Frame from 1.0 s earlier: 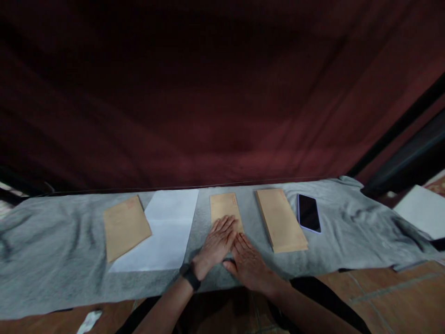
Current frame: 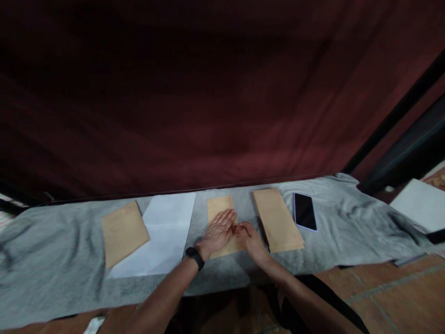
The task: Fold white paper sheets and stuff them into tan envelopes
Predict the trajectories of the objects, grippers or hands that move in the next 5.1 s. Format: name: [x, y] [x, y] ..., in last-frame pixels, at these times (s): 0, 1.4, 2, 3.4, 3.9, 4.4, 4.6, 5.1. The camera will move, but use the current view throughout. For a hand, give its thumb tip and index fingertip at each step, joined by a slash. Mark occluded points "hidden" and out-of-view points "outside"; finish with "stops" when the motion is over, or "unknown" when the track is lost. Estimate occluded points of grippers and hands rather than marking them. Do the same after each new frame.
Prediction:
tan envelope: [224, 224] [222, 225] [223, 225] [224, 223] [222, 223] [234, 219] [252, 200] [272, 216]
left hand: [234, 228]/[237, 216] [242, 289]/[230, 249] [235, 284]/[225, 249] [219, 233]/[217, 218] [214, 235]/[209, 221] [223, 228]/[220, 217] [227, 227]/[230, 222] [229, 234]/[232, 232]
right hand: [240, 228]/[235, 232] [238, 271]/[233, 245] [232, 275]/[227, 249] [233, 267]/[233, 244] [232, 252]/[234, 235] [244, 236]/[235, 220] [270, 224]/[255, 207] [292, 238]/[273, 225]

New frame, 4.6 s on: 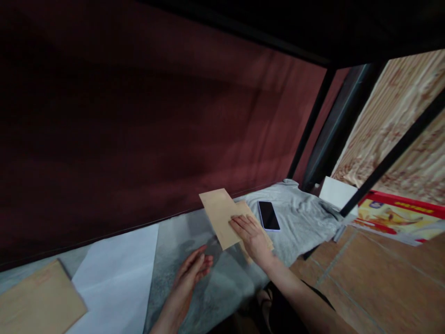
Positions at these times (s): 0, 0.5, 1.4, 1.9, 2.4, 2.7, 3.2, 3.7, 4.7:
tan envelope: [224, 217] [245, 229] [249, 231] stops
white paper sheet: [113, 283] [113, 283] [96, 307] [169, 265] [184, 268] [179, 270] [182, 266] [183, 265] [177, 270]
left hand: [203, 254]/[205, 248] [206, 262]/[209, 259] [151, 293]/[160, 279] [191, 266]/[194, 262] [168, 274]/[162, 260] [181, 263]/[180, 246] [166, 260]/[160, 247] [177, 247]/[178, 232] [186, 281]/[184, 261]
right hand: [244, 236]/[228, 223] [265, 244]/[247, 237] [205, 269]/[196, 264] [201, 256]/[198, 252] unknown

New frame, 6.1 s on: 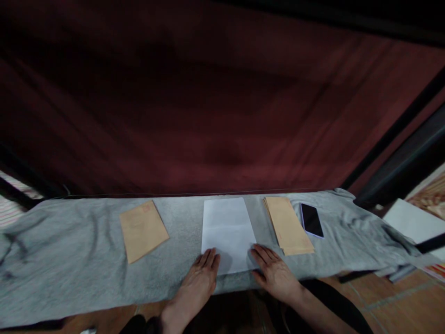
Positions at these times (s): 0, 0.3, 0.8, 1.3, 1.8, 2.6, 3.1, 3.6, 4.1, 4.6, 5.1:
white paper sheet: [229, 233] [227, 229] [228, 225] [227, 220] [228, 225] stops
left hand: [208, 281]/[220, 260] [214, 263]/[221, 265] [208, 239]/[210, 238] [207, 230]/[208, 234] [206, 229]/[206, 231] [215, 224]/[213, 219] [230, 222]/[227, 213] [212, 224]/[208, 214] [212, 225]/[208, 213] [213, 224]/[209, 212] [225, 226]/[222, 215]
right hand: [258, 272]/[251, 253] [260, 262]/[251, 251] [254, 233]/[249, 233] [251, 225]/[248, 221] [253, 228]/[250, 217] [230, 234]/[227, 221] [233, 233]/[229, 221] [245, 226]/[245, 215] [226, 230]/[226, 218] [238, 227]/[240, 215] [240, 228]/[242, 215]

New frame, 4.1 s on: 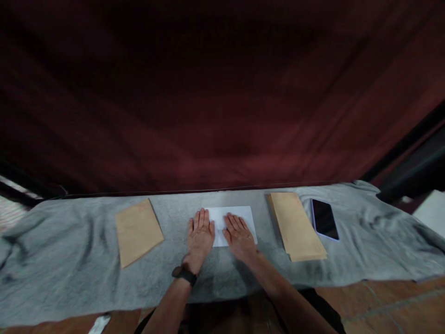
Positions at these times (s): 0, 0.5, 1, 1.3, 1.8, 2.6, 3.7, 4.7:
left hand: [210, 224]/[207, 212] [211, 224]/[207, 211] [225, 226]/[221, 213] [210, 227]/[206, 214] [212, 226]/[204, 215] [211, 225]/[209, 225] [208, 231]/[205, 213] [227, 236]/[224, 220]
right hand: [226, 231]/[225, 217] [239, 227]/[241, 213] [241, 227]/[244, 213] [247, 227]/[249, 213] [231, 241]/[229, 224] [236, 239]/[238, 220] [250, 226]/[252, 217] [235, 238]/[229, 223]

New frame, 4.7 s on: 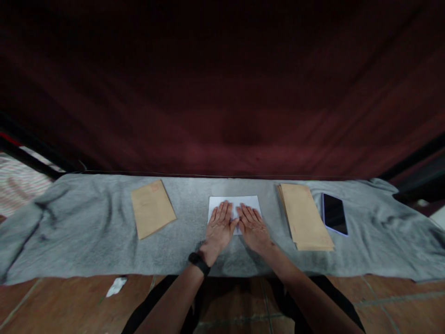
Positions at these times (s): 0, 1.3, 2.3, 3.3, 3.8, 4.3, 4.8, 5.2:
left hand: [235, 220]/[232, 206] [222, 227]/[221, 211] [233, 211]/[235, 201] [234, 223]/[235, 209] [225, 212]/[225, 199] [213, 213]/[211, 200] [234, 229]/[235, 212] [223, 229]/[223, 212]
right hand: [242, 223]/[237, 209] [252, 228]/[251, 213] [238, 232]/[233, 219] [242, 221]/[239, 210] [239, 212]/[242, 200] [252, 212]/[257, 200] [240, 230]/[237, 215] [251, 227]/[251, 212]

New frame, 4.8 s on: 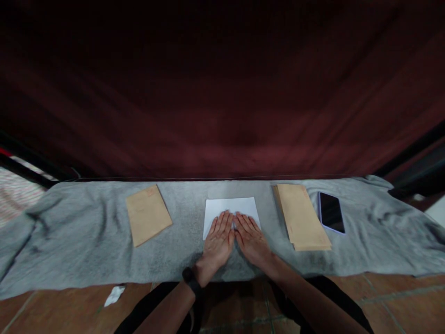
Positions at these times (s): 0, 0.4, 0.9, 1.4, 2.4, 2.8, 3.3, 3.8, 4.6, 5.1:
white paper sheet: [232, 217] [231, 218] [231, 217] [231, 217] [231, 217] [231, 212] [229, 205] [237, 217] [236, 221] [236, 221]
left hand: [231, 232]/[232, 215] [220, 232]/[220, 215] [227, 232]/[227, 214] [224, 234]/[224, 217] [241, 238]/[235, 217] [233, 225]/[236, 211] [217, 206]/[218, 202] [218, 220]/[214, 211] [231, 221]/[230, 206] [232, 221]/[226, 207]
right hand: [238, 233]/[234, 218] [249, 229]/[248, 213] [245, 232]/[243, 214] [246, 237]/[244, 220] [254, 219]/[253, 218] [261, 208]/[258, 207] [246, 218]/[242, 217] [256, 215]/[255, 209] [238, 231]/[233, 217] [247, 225]/[246, 210]

